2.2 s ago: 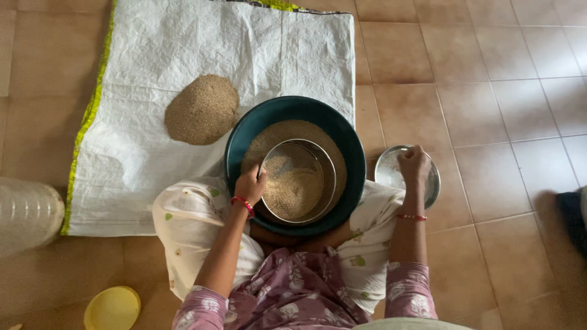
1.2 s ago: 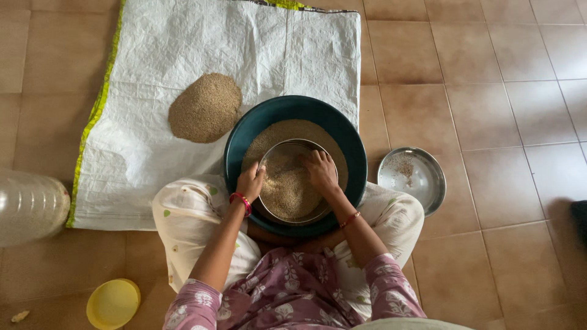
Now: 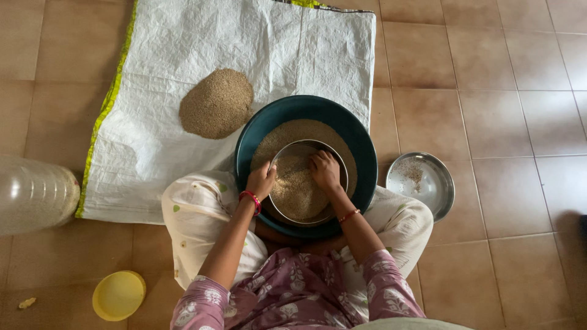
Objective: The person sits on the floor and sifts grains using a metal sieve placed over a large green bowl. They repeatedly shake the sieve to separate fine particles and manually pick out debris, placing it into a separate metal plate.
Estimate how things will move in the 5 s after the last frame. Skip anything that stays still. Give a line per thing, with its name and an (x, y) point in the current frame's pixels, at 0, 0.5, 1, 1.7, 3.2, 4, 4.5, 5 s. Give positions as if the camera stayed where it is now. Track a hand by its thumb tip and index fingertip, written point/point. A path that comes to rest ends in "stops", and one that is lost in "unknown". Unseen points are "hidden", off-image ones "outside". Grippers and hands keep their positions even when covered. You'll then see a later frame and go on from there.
right hand: (312, 162)/(311, 156) (307, 162)/(310, 157) (414, 153)/(415, 155) (313, 173)/(307, 167) (300, 172)/(303, 168) (364, 167)/(367, 163) (364, 169)/(363, 163) (338, 178)/(340, 170)

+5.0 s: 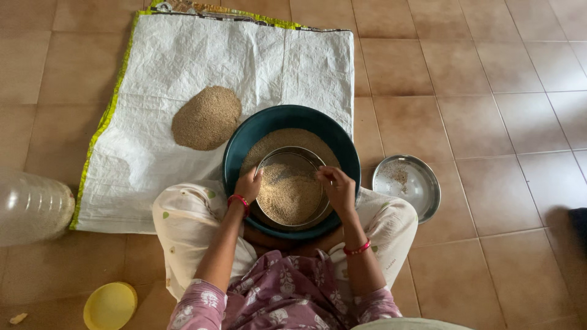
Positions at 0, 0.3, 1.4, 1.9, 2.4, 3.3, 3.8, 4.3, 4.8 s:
shallow steel plate: (406, 189) (406, 189) (394, 177) (387, 175) stops
right hand: (320, 176)/(321, 168) (389, 161)/(389, 157) (370, 153)/(369, 150) (323, 154)/(319, 152) (297, 178)/(291, 163) (312, 188)/(308, 188) (317, 182)/(307, 169) (312, 182)/(311, 165) (292, 214)/(286, 208)

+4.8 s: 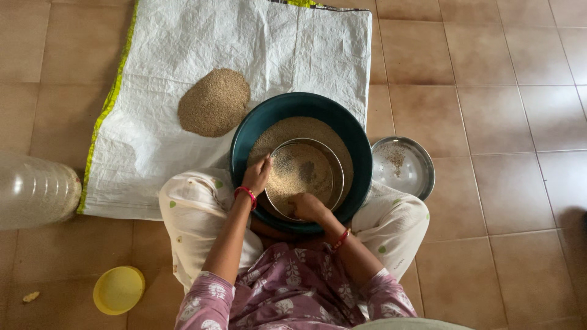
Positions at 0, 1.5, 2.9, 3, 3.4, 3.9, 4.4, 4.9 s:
right hand: (301, 206)/(295, 199) (305, 200)/(299, 198) (305, 174)/(306, 170) (313, 171)/(314, 169) (320, 168)/(321, 166) (332, 160)/(331, 158) (404, 164)/(408, 154) (295, 179)/(287, 175)

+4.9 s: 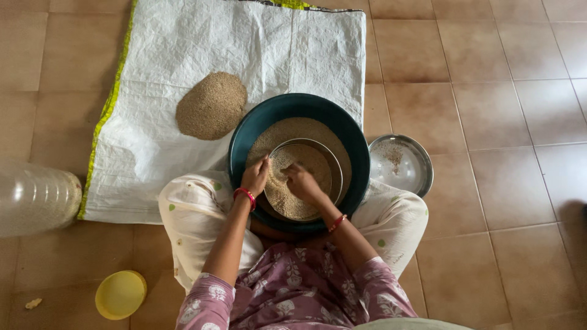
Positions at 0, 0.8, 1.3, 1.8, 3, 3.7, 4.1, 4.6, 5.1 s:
right hand: (291, 178)/(283, 174) (295, 170)/(282, 163) (302, 165)/(300, 161) (298, 166)/(295, 164) (305, 166)/(298, 162) (306, 171)/(297, 162) (292, 179)/(275, 173) (316, 162)/(309, 152) (309, 162)/(305, 157)

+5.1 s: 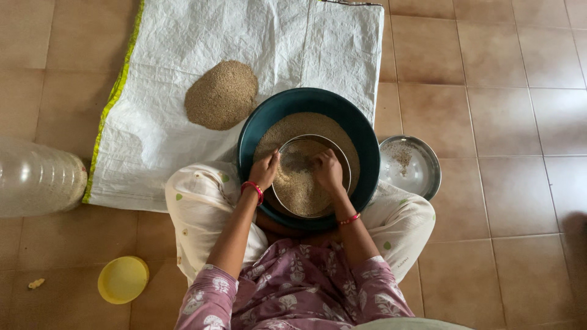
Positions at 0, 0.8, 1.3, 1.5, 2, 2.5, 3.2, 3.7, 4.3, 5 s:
right hand: (319, 161)/(315, 156) (312, 168)/(309, 165) (309, 168)/(311, 165) (323, 163)/(323, 163) (329, 163)/(330, 161) (385, 153)/(384, 149) (425, 163)/(432, 153) (307, 183)/(298, 176) (297, 174)/(290, 169) (318, 165)/(317, 152)

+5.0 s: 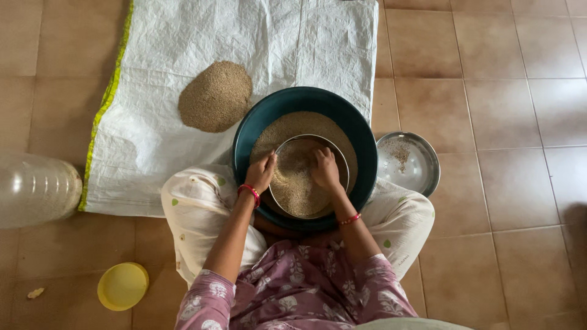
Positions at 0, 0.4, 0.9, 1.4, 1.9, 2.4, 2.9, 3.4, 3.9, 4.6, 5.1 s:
right hand: (313, 164)/(312, 150) (289, 207)/(286, 203) (317, 161)/(312, 154) (311, 171)/(312, 158) (292, 199)/(274, 189) (309, 164)/(303, 154) (313, 155)/(313, 142) (288, 165)/(284, 160) (284, 181)/(273, 179) (287, 187)/(291, 187) (300, 196)/(306, 193)

